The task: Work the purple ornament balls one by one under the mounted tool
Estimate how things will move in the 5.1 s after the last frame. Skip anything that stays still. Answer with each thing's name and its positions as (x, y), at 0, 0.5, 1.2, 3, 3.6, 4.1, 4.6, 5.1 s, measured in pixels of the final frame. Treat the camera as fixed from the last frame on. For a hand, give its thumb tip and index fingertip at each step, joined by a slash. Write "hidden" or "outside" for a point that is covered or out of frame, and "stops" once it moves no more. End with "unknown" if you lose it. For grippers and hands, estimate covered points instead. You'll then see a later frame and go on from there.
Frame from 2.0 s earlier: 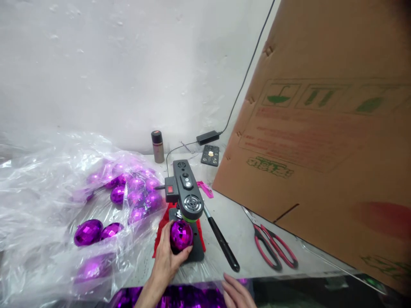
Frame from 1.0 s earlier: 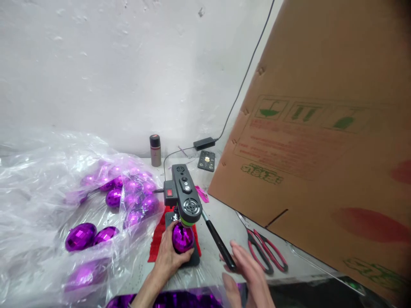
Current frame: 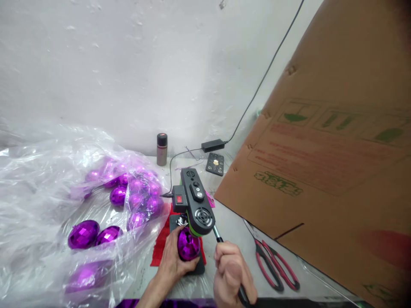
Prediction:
purple faceted ornament ball: (84, 234) (84, 234) (84, 234) (84, 234) (84, 234) (84, 214) (157, 244) (180, 242)
black-handled drill press lever: (231, 267) (231, 266) (230, 262) (234, 257) (232, 253) (230, 249) (232, 247) (230, 252)

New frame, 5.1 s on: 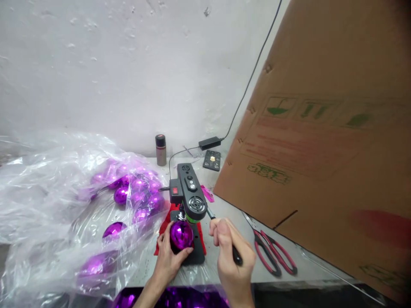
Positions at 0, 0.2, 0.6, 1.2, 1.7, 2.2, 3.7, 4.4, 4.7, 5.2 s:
purple faceted ornament ball: (182, 235) (185, 236) (187, 236) (189, 237) (189, 237) (189, 237) (184, 246) hidden hidden hidden
purple faceted ornament ball: (114, 232) (114, 232) (114, 232) (114, 232) (114, 232) (114, 232) (114, 232) (114, 232) (118, 231) (108, 215)
black-handled drill press lever: (225, 238) (224, 237) (225, 237) (225, 238) (224, 246) (222, 246) (224, 238) (219, 239) stops
left hand: (187, 246)/(173, 222) (190, 249)/(178, 224) (192, 247)/(179, 223) (195, 248)/(182, 221) (195, 248)/(183, 222) (195, 247)/(183, 222) (191, 263)/(176, 232) (130, 255)/(136, 247) (119, 223)/(116, 218) (103, 208)/(109, 206)
right hand: (220, 223)/(214, 245) (220, 224)/(212, 245) (220, 224)/(212, 245) (221, 226)/(211, 245) (221, 239)/(212, 257) (224, 240)/(212, 258) (223, 221)/(215, 248) unknown

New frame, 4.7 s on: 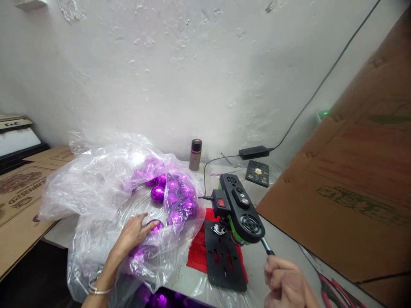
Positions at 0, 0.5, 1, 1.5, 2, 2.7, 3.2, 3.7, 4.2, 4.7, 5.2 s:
purple faceted ornament ball: (154, 227) (148, 210) (198, 246) (200, 250) (215, 251) (213, 243) (211, 243) (219, 249) (210, 241) (220, 251) (224, 253)
black-handled drill press lever: (282, 275) (285, 278) (301, 276) (298, 276) (300, 280) (299, 276) stops
left hand: (157, 220)/(151, 213) (144, 202)/(148, 201) (188, 238)/(198, 238) (203, 252)/(192, 229) (220, 264)/(210, 233) (219, 252)/(209, 227) (217, 250)/(207, 226) (226, 259)/(211, 230) (214, 243)/(204, 225) (227, 263)/(214, 233) (231, 266)/(217, 235)
right hand: (281, 266)/(273, 292) (286, 266)/(276, 294) (296, 251)/(284, 284) (291, 255)/(282, 285) (293, 259)/(284, 287) (294, 257)/(284, 288) (294, 257)/(284, 287) (295, 254)/(281, 283) (296, 256)/(284, 285) stops

